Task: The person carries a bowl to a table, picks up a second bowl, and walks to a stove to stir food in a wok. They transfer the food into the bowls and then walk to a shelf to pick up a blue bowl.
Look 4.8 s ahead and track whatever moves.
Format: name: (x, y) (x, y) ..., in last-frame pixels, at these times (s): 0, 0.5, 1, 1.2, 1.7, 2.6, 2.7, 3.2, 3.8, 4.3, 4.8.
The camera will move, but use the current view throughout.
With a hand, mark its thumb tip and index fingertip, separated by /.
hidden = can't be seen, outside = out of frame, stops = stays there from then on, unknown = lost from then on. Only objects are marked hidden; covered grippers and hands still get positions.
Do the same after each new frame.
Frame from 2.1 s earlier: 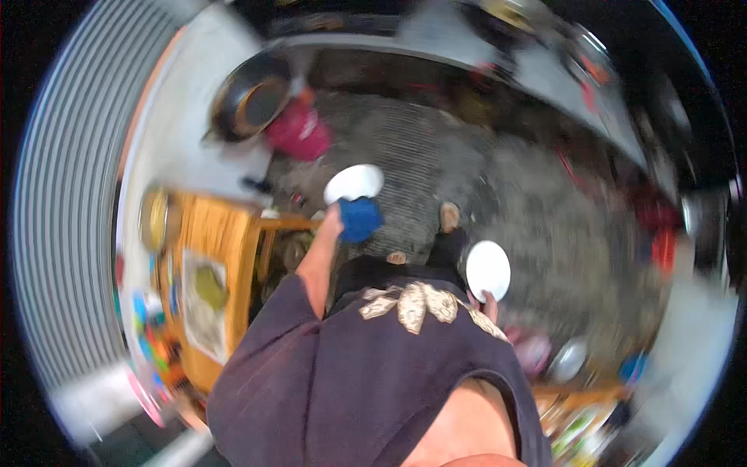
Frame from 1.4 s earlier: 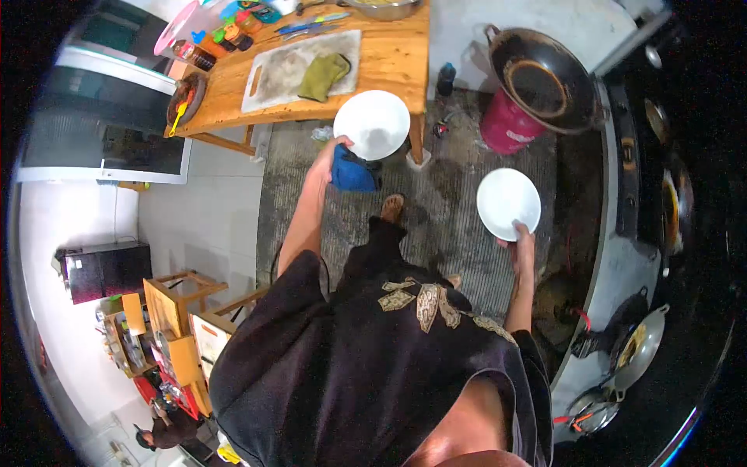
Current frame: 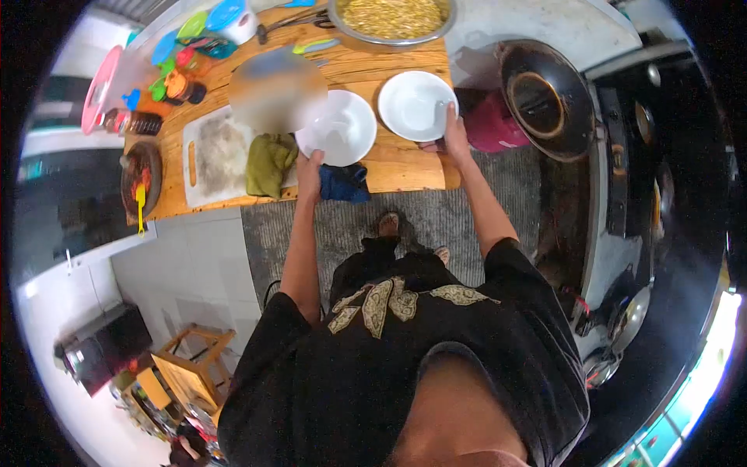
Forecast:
blue cloth: (344, 182) (349, 182) (506, 335) (515, 308) (547, 273) (531, 291) (532, 289) (533, 291) (534, 295) (528, 290) (534, 292)
metal spatula: hidden (618, 331) (618, 331) (618, 331) (618, 331) (630, 353) (627, 354) (630, 329) (620, 345) (634, 330) (632, 332)
left hand: (321, 151)/(316, 140) (325, 154)/(317, 160) (510, 341)/(506, 326) (517, 320)/(503, 307) (554, 272)/(543, 268) (539, 290)/(526, 285) (539, 292)/(525, 285) (540, 295)/(522, 289) (542, 298)/(523, 296) (537, 292)/(517, 283) (541, 294)/(527, 291)
right hand: (452, 105)/(439, 114) (492, 257)/(478, 263) (519, 352)/(516, 352) (544, 361)/(543, 361) (612, 350)/(620, 356) (639, 365)/(638, 370) (637, 365)/(637, 370) (632, 356)/(632, 356) (629, 362)/(625, 367) (632, 358)/(633, 361) (640, 353)/(637, 358)

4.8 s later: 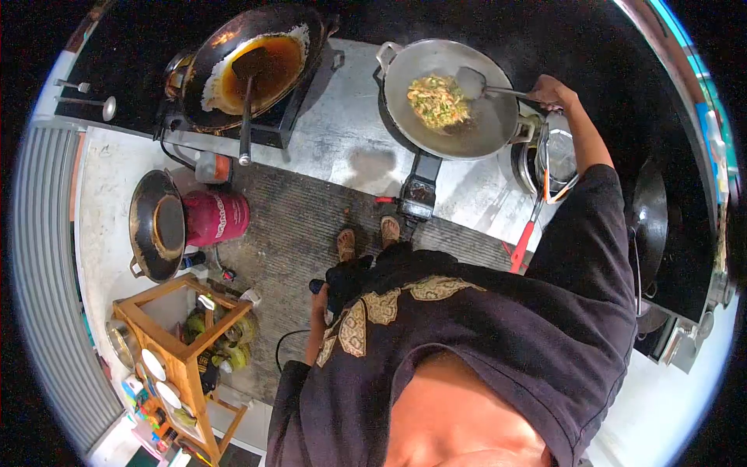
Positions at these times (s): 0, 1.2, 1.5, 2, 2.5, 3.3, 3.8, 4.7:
metal spatula: (493, 90) (472, 106) (478, 143) (502, 104) (483, 126) (511, 119) (476, 88) (475, 121)
left hand: (325, 282)/(325, 289) (321, 275)/(318, 283) (317, 271)/(313, 280) (309, 274)/(306, 284) (315, 277)/(306, 287) (320, 285)/(314, 279) (317, 280)/(314, 285) (317, 280)/(313, 289)
right hand: (529, 92)/(539, 100) (530, 121)/(527, 118) (519, 175)/(519, 176) (529, 144)/(536, 141) (512, 138)/(514, 148) (541, 125)/(551, 135) (518, 113)/(521, 109) (504, 136)/(507, 149)

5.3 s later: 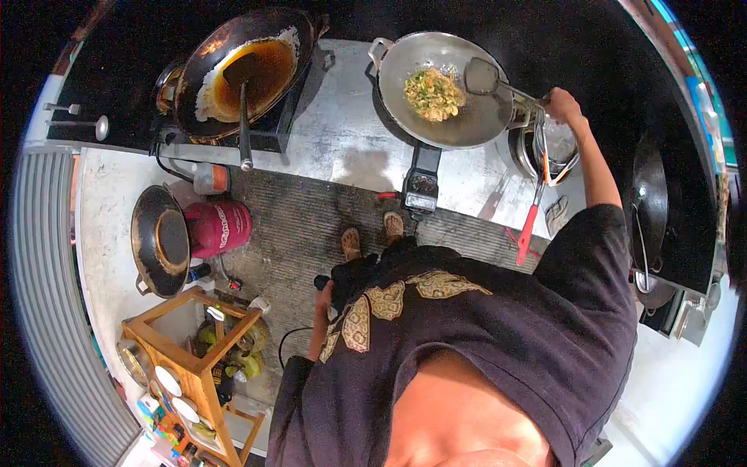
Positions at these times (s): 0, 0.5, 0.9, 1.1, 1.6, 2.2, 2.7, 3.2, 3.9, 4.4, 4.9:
blue cloth: (330, 283) (334, 288) (339, 280) (340, 280) (356, 287) (376, 321) (406, 345) (445, 312) (447, 282) (445, 267) (446, 300)
metal spatula: (505, 86) (445, 61) (463, 98) (487, 90) (492, 116) (482, 121) (502, 130) (518, 97) (499, 61) (462, 73) (510, 124)
left hand: (329, 279)/(322, 288) (341, 286)/(340, 293) (349, 278)/(348, 288) (349, 280)/(346, 285) (358, 289)/(353, 300) (373, 320)/(375, 327) (401, 342)/(400, 346) (450, 316)/(443, 323) (439, 281)/(436, 289) (434, 263)/(430, 274) (436, 299)/(433, 301)
right hand: (541, 100)/(556, 107) (502, 70)/(505, 64) (525, 106)/(527, 99) (537, 100)/(540, 96) (521, 113)/(532, 126) (513, 137)/(499, 143) (531, 133)/(529, 145) (549, 87)/(554, 81) (528, 65)/(525, 57) (510, 65)/(500, 58) (571, 119)/(550, 114)

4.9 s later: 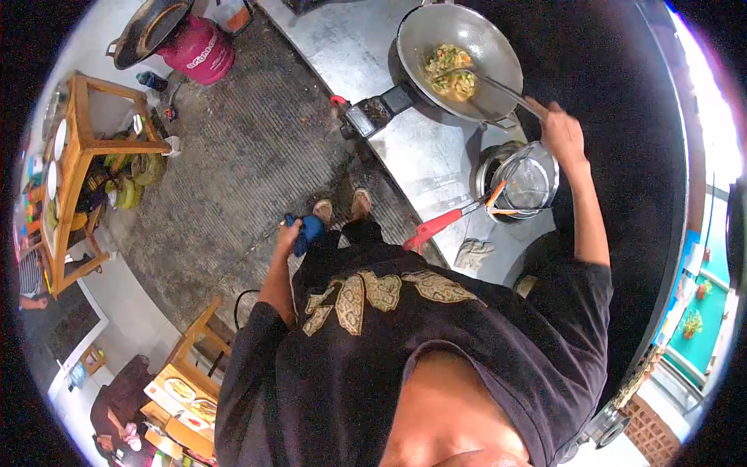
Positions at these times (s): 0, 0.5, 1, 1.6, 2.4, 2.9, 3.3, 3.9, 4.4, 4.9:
blue cloth: (307, 231) (319, 172) (307, 241) (307, 256) (334, 159) (325, 236) (307, 271) (316, 277) (334, 312) (348, 315)
metal spatula: (484, 79) (488, 77) (519, 103) (482, 76) (502, 81) (477, 92) (493, 69) (476, 110) stops
left hand: (298, 220)/(295, 223) (311, 165)/(306, 164) (301, 236)/(291, 233) (303, 252)/(294, 252) (330, 153)/(308, 143) (321, 229)/(306, 221) (303, 271)/(298, 277) (307, 274)/(299, 273) (332, 313)/(320, 308) (344, 318)/(339, 318)
right hand: (550, 121)/(531, 99) (525, 125)/(522, 107) (554, 110)/(564, 120) (506, 105)/(504, 116) (539, 124)/(535, 132) (517, 98)/(528, 104) (518, 87)/(503, 95) (471, 140)/(465, 146) (340, 190)/(331, 186) (337, 136)/(326, 130)

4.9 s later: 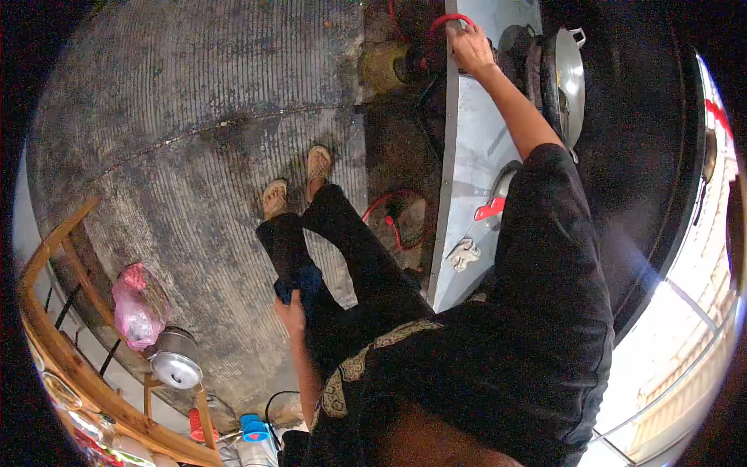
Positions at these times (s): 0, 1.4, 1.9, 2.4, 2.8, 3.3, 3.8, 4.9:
blue cloth: (300, 286) (283, 276) (360, 232) (572, 243) (606, 173) (595, 24) (589, 38) (605, 31)
left hand: (295, 289)/(281, 285) (266, 283)/(276, 274) (359, 294)/(377, 246) (582, 272)/(556, 223) (625, 140)/(604, 143) (601, 25)/(599, 9) (596, 38)/(588, 36) (597, 19)/(608, 24)
right hand: (455, 46)/(451, 31) (323, 230)/(323, 224) outside (628, 396)/(588, 417) (677, 260)/(662, 263) (600, 186)/(595, 186) (594, 146)/(589, 146) (605, 116)/(596, 116)

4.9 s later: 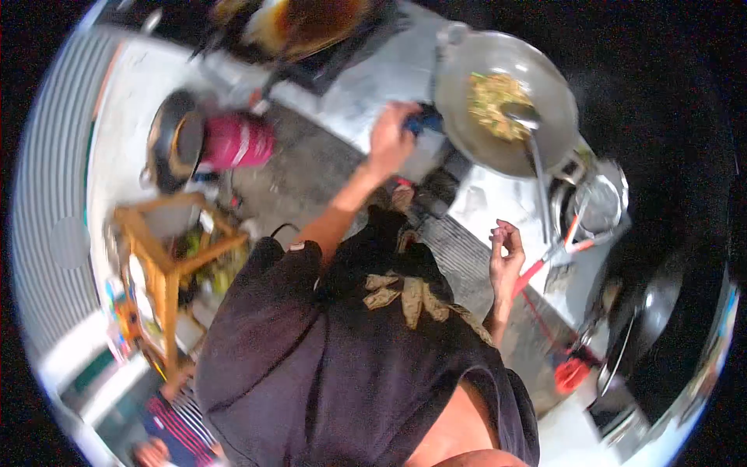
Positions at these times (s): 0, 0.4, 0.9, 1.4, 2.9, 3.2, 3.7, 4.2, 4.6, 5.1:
white bowl: (137, 272) (137, 272) (137, 272) (135, 272) (408, 70) (387, 94) (376, 90) (401, 89) (426, 88) (479, 94)
blue cloth: (425, 120) (277, 277) (156, 271) (146, 270) (363, 135) (355, 156) (350, 153) (373, 144) (400, 135) (449, 135)
metal spatula: (535, 154) (535, 154) (535, 154) (535, 154) (576, 145) (558, 159) (503, 136) (501, 139) (521, 149) (560, 167)
left hand: (405, 131)/(414, 110) (246, 258)/(261, 252) (167, 252)/(172, 249) (169, 257)/(174, 256) (346, 54)/(381, 63) (338, 85)/(368, 92) (328, 86)/(359, 95) (360, 80)/(382, 91) (392, 75)/(416, 91) (456, 76)/(465, 91)
right hand: (500, 232)/(500, 226) (438, 272)/(444, 276) (369, 272)/(377, 271) (336, 284)/(344, 286) (601, 187)/(607, 191) (589, 185)/(592, 189) (514, 168)/(517, 176) (507, 181)/(508, 185) (529, 203)/(530, 206) (586, 247)/(587, 245)

